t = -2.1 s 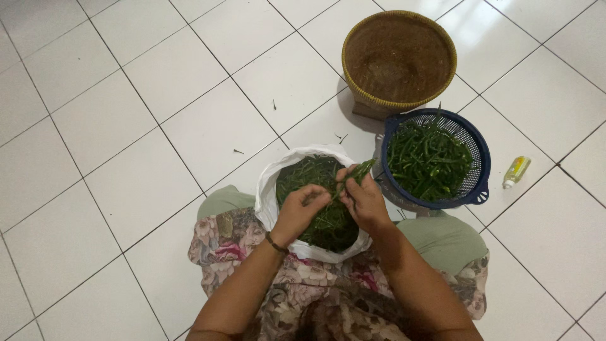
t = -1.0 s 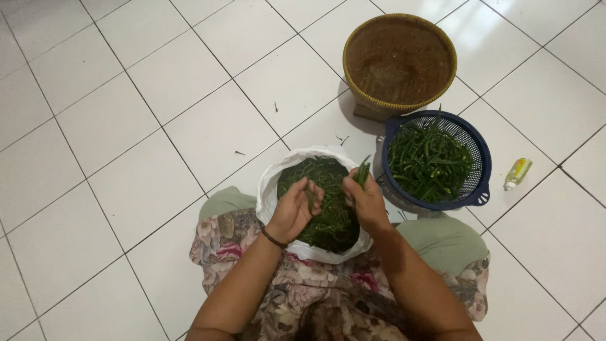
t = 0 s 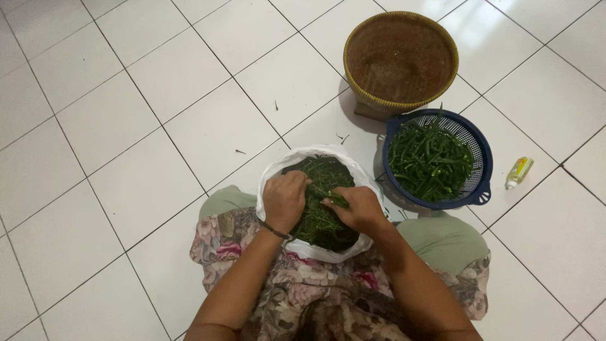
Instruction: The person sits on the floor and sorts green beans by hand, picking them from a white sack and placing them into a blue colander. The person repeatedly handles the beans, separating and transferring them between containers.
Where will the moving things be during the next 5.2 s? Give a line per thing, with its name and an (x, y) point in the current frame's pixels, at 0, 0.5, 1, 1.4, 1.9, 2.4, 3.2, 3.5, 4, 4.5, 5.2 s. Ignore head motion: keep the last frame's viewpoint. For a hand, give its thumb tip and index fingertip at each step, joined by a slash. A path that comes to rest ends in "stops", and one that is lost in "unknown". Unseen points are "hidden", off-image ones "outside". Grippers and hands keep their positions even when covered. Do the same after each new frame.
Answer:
bunch of green beans: (338, 200) (440, 158) hidden hidden hidden hidden hidden hidden hidden hidden hidden
bunch of green beans: hidden hidden hidden (316, 193) (336, 187) (347, 177) (361, 178) (361, 177) (347, 183) (363, 179) (343, 197)
left hand: (308, 182)/(303, 184) (309, 203)/(301, 199) (304, 210)/(299, 210) (311, 187)/(312, 183) (320, 197)/(324, 192) (319, 196)/(320, 196) (298, 228)/(297, 205) (304, 213)/(301, 210) (319, 198)/(320, 195) (302, 222)/(299, 205) (319, 198)/(321, 189)
right hand: (325, 202)/(332, 199) (425, 164)/(442, 152) (377, 167)/(378, 161) (324, 202)/(325, 195) (337, 189)/(337, 182) (342, 186)/(339, 184) (359, 175)/(354, 171) (355, 176)/(353, 174) (336, 189)/(333, 188) (348, 180)/(348, 181) (327, 204)/(324, 198)

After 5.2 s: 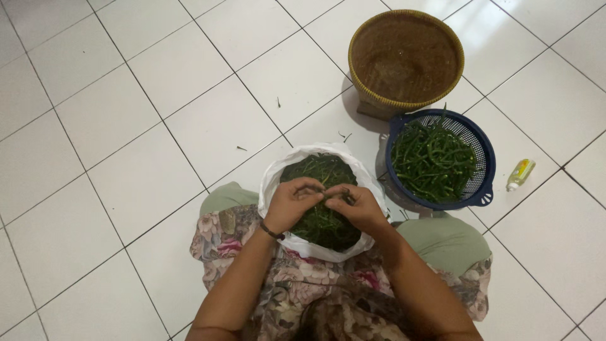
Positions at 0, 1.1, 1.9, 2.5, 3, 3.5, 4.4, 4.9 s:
bunch of green beans: (345, 196) (350, 189) (353, 190) (336, 188) (339, 194) (334, 194) (410, 161) hidden
left hand: (321, 197)/(322, 188) (315, 190)/(311, 179) (329, 200)/(334, 195) (318, 184)/(311, 184) (316, 188)/(311, 185) (316, 195)/(312, 193) (292, 184)/(292, 184) (311, 186)/(312, 180)
right hand: (329, 202)/(325, 196) (337, 201)/(338, 197) (341, 190)/(341, 184) (331, 196)/(325, 193) (328, 195)/(327, 201) (338, 197)/(336, 189) (403, 162)/(408, 152) (326, 198)/(328, 185)

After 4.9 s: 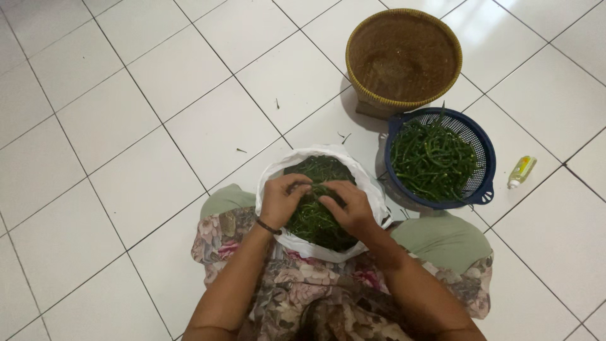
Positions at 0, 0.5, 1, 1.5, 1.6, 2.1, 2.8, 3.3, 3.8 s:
bunch of green beans: (314, 188) (324, 194) (369, 176) (374, 181) (373, 177) (340, 189) (359, 190) (346, 184) (342, 200)
left hand: (309, 187)/(310, 180) (319, 198)/(322, 195) (338, 240)/(344, 226) (325, 208)/(326, 199) (318, 193)/(317, 186) (324, 196)/(323, 196) (324, 188)/(322, 191) (311, 180)/(318, 186) (326, 186)/(317, 183)
right hand: (324, 198)/(325, 185) (330, 194)/(325, 190) (377, 165)/(365, 170) (373, 167)/(370, 173) (362, 173)/(360, 176) (331, 196)/(329, 181) (351, 187)/(353, 182) (336, 188)/(333, 178) (337, 193)/(338, 186)

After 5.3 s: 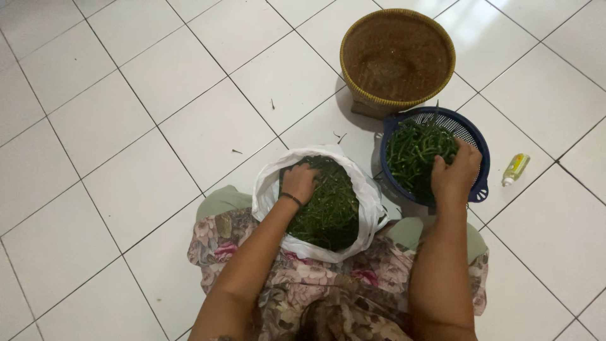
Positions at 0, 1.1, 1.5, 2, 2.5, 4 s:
green bean: hidden (353, 165) (365, 186) (432, 163) hidden hidden
bunch of green beans: hidden hidden hidden hidden (320, 180) (346, 204)
left hand: (315, 183)/(317, 175) (331, 185)/(330, 185) (326, 171)/(318, 177) (337, 174)/(330, 169) (322, 188)/(318, 180) (317, 170)/(318, 168)
right hand: (439, 157)/(457, 139) (353, 173)/(354, 172) (355, 177)/(360, 177) (422, 154)/(430, 148) (377, 165)/(380, 159) (333, 204)/(342, 196)

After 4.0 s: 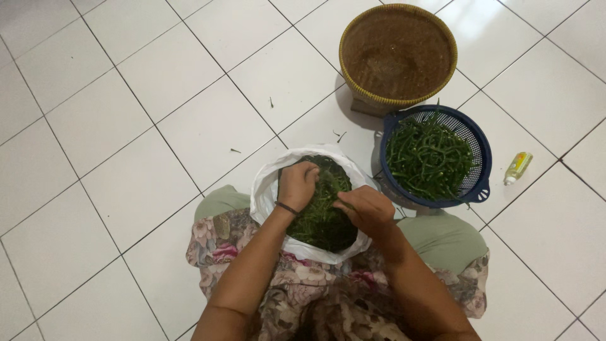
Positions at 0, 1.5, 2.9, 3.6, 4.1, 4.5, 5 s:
bunch of green beans: (346, 204) (356, 186) (366, 177) (401, 176) (395, 178) (356, 183) (352, 203)
left hand: (316, 169)/(317, 168) (335, 186)/(335, 192) (335, 185)/(335, 189) (341, 199)/(350, 191) (330, 186)/(331, 181) (328, 185)/(334, 190) (327, 180)/(322, 184)
right hand: (332, 204)/(342, 196) (343, 186)/(342, 178) (353, 179)/(351, 174) (411, 155)/(405, 157) (400, 158)/(395, 161) (337, 188)/(338, 179) (340, 188)/(348, 191)

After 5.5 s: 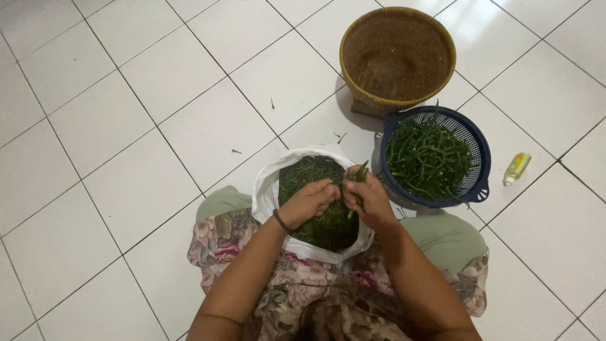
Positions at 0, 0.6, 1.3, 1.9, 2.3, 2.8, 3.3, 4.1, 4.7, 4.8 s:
bunch of green beans: (359, 185) (356, 189) (348, 196) (453, 146) hidden hidden hidden hidden hidden hidden
bunch of green beans: hidden hidden hidden hidden hidden (339, 180) (362, 173) (377, 172) (334, 195) (336, 191)
left hand: (332, 188)/(335, 198) (333, 189)/(339, 204) (333, 183)/(325, 188) (341, 197)/(342, 192) (342, 195)/(341, 196) (328, 187)/(328, 188) (331, 187)/(332, 179) (323, 198)/(327, 197) (317, 195)/(321, 189) (314, 190)/(317, 184)
right hand: (349, 182)/(348, 176) (340, 189)/(343, 186) (345, 194)/(347, 187) (443, 149)/(460, 131) (396, 155)/(401, 150) (333, 187)/(333, 178) (350, 175)/(350, 170) (375, 168)/(366, 165) (327, 199)/(324, 197) (328, 198)/(327, 199)

